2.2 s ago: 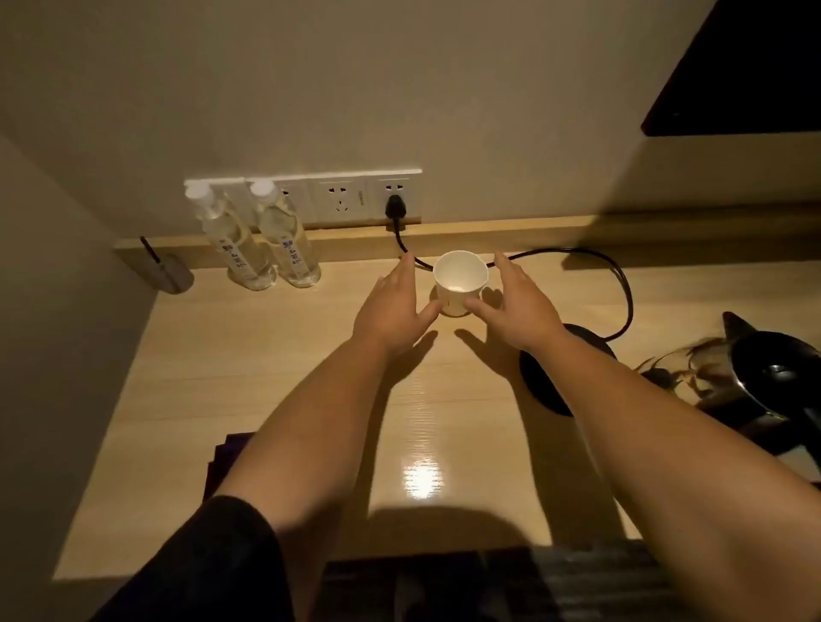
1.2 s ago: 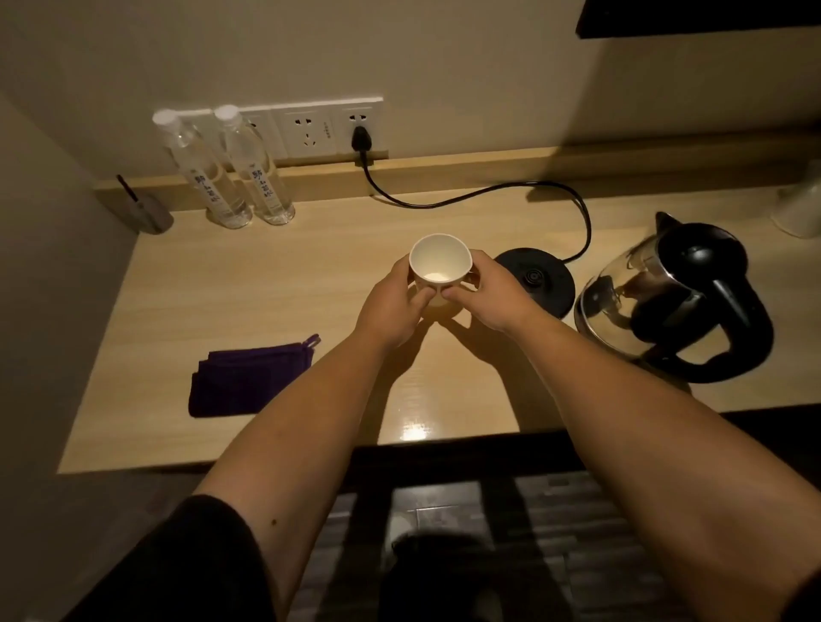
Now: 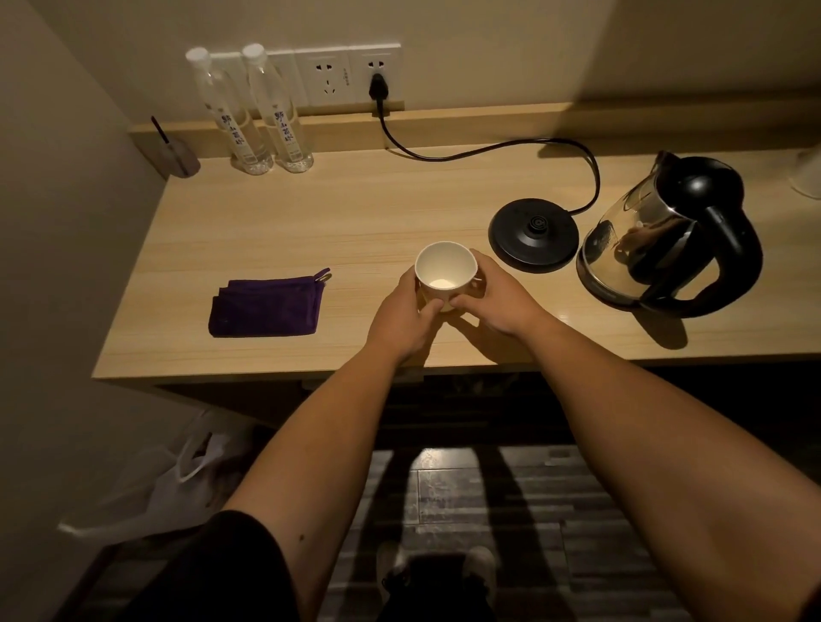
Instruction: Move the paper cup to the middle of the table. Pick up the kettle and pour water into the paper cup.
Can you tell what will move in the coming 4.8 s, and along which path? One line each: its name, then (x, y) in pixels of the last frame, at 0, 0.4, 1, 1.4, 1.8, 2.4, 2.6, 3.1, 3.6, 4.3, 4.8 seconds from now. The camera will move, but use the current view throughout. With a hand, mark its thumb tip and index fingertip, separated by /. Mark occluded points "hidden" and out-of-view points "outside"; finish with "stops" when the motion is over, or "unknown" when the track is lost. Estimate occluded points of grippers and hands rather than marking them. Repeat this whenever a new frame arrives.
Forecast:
steel kettle with black handle: (665, 235) (665, 235) (665, 235) (657, 232) (636, 208) (550, 265) (557, 267) (557, 252) (560, 247) (562, 244) (564, 241)
left hand: (440, 295)/(421, 260) (422, 311)/(388, 271) stops
right hand: (449, 300)/(463, 250) (487, 304)/(502, 240) (626, 247)/(662, 191) (693, 234)/(734, 230) (692, 217)/(742, 196) (574, 250)/(588, 203) (560, 247)/(567, 203) (521, 219)/(524, 175) (510, 213)/(510, 171) (508, 207)/(505, 166) (505, 205)/(500, 158)

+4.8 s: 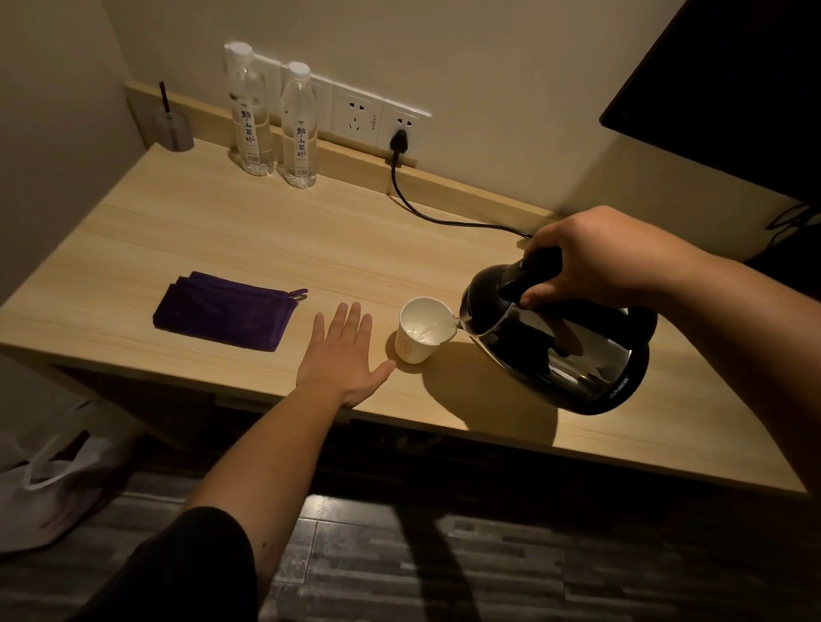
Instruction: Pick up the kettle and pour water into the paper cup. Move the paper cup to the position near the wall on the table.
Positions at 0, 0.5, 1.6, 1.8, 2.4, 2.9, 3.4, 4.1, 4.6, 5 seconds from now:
white paper cup: (425, 328) (425, 328) (425, 328) (425, 328) (425, 328) (425, 328) (425, 328) (427, 299) (426, 216) (423, 205)
steel kettle with black handle: (552, 333) (552, 334) (527, 347) (531, 343) (609, 363) (601, 358) stops
left hand: (392, 356)/(365, 309) (392, 356)/(365, 309) (393, 357)/(366, 310) (392, 358)/(365, 311) (393, 358)/(365, 311) (395, 359)/(365, 311) (394, 351)/(368, 316) (408, 311)/(416, 282) (411, 229)/(416, 205) (408, 221)/(409, 197)
right hand: (515, 289)/(516, 247) (515, 290)/(514, 246) (546, 318)/(551, 278) (571, 330)/(592, 297) (653, 376)/(684, 377) (643, 375)/(671, 376) (520, 381)/(540, 344) (426, 320)/(438, 286) (420, 229)/(436, 198) (415, 220)/(431, 188)

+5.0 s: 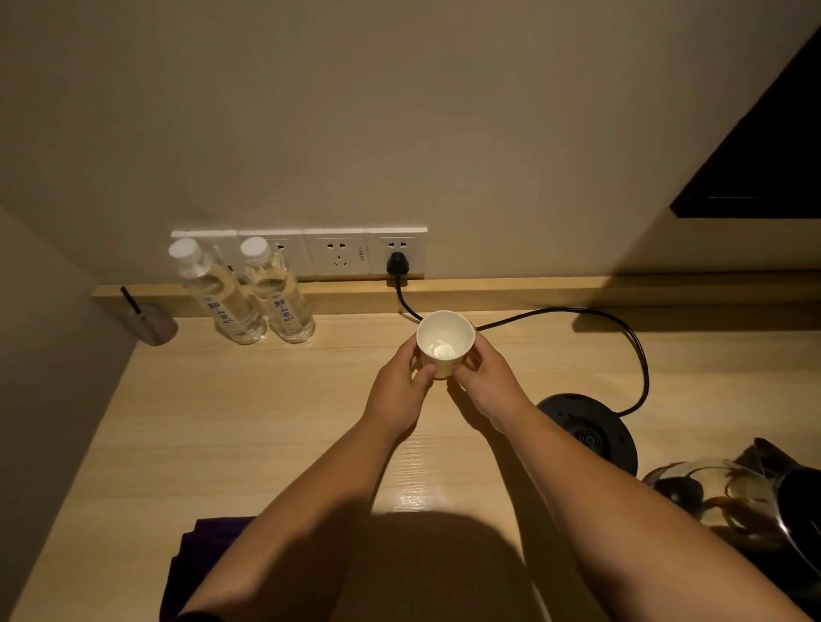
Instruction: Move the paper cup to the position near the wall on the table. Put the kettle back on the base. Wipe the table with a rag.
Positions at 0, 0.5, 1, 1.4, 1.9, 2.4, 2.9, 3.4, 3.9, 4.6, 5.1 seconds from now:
steel kettle with black handle: (750, 519) (750, 519) (750, 519) (750, 519) (732, 511) (672, 424) (591, 399) (581, 393) (594, 395) stops
left hand: (431, 365)/(425, 329) (442, 403)/(418, 361) (467, 498)/(430, 446) (466, 497)/(427, 444) (464, 495)/(426, 444) (467, 497)/(428, 443) (466, 500)/(429, 444) (467, 498)/(428, 443) (460, 514)/(422, 457) outside/(78, 588) (53, 611)/outside
right hand: (440, 365)/(450, 323) (472, 383)/(494, 335) (567, 456)/(543, 403) outside outside (812, 530)/outside (696, 476)/(727, 433) (688, 470)/(718, 422) (591, 570)/(598, 497) outside/(299, 538) outside/(208, 560)

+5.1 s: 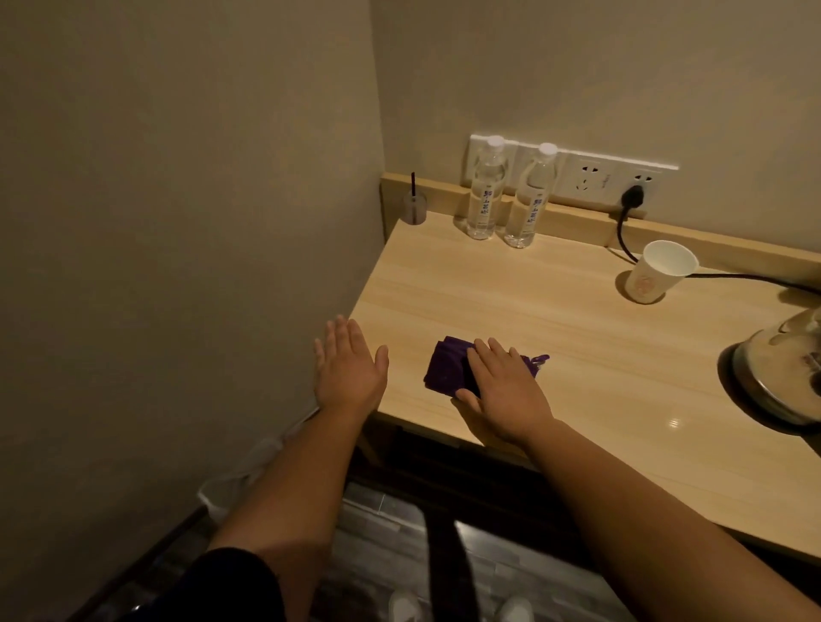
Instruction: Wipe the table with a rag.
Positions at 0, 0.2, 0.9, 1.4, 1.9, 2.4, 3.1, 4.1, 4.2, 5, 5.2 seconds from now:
purple rag: (472, 368) (477, 372) (467, 321) (420, 252) (442, 401) (518, 327) (498, 326) (574, 240) (542, 267) (639, 496) (679, 515)
left hand: (380, 346)/(344, 319) (361, 342)/(325, 327) (342, 331)/(336, 349) (343, 333)/(337, 351) (342, 330)/(339, 350) (342, 329)/(335, 347) (342, 331)/(333, 350) (432, 361)/(401, 341) stops
right hand: (457, 387)/(467, 355) (453, 396)/(459, 353) (470, 291)/(459, 286) (402, 265)/(401, 243) (428, 432)/(415, 396) (521, 296)/(508, 290) (490, 350)/(478, 324) (581, 261)/(579, 236) (550, 279)/(540, 254) (632, 529)/(617, 483) (715, 494)/(683, 475)

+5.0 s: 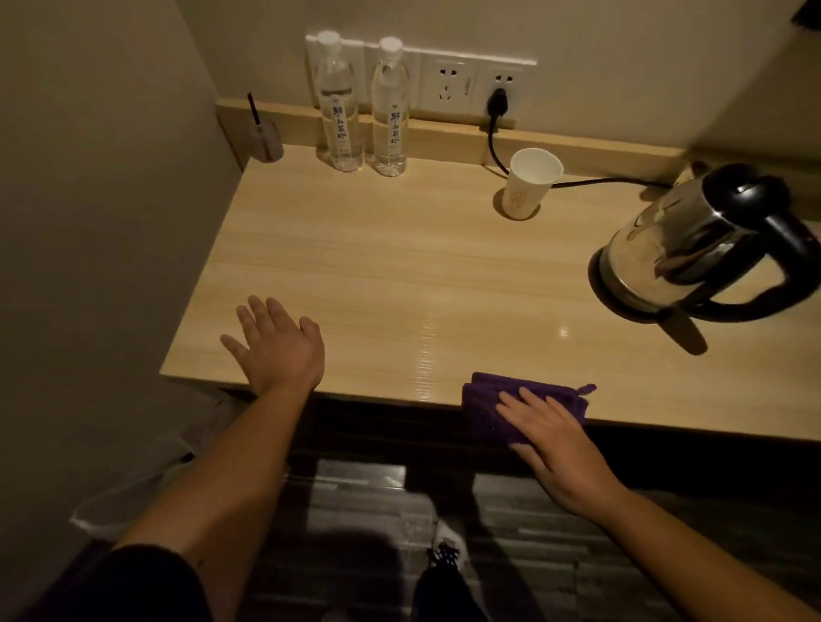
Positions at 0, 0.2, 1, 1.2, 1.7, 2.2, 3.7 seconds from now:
purple rag: (520, 409) (552, 419) (532, 274) (569, 349) (614, 528) (413, 371) (362, 303)
left hand: (301, 320)/(264, 303) (301, 319)/(263, 302) (302, 321)/(262, 307) (302, 320)/(263, 306) (314, 340)/(285, 315) (411, 392)/(391, 311) (312, 355)/(324, 306)
right hand: (510, 443)/(495, 402) (573, 393)/(548, 381) (529, 295)/(516, 267) (565, 381)/(549, 344) (606, 490)/(575, 461) (429, 374)/(426, 334) (383, 361)/(392, 331)

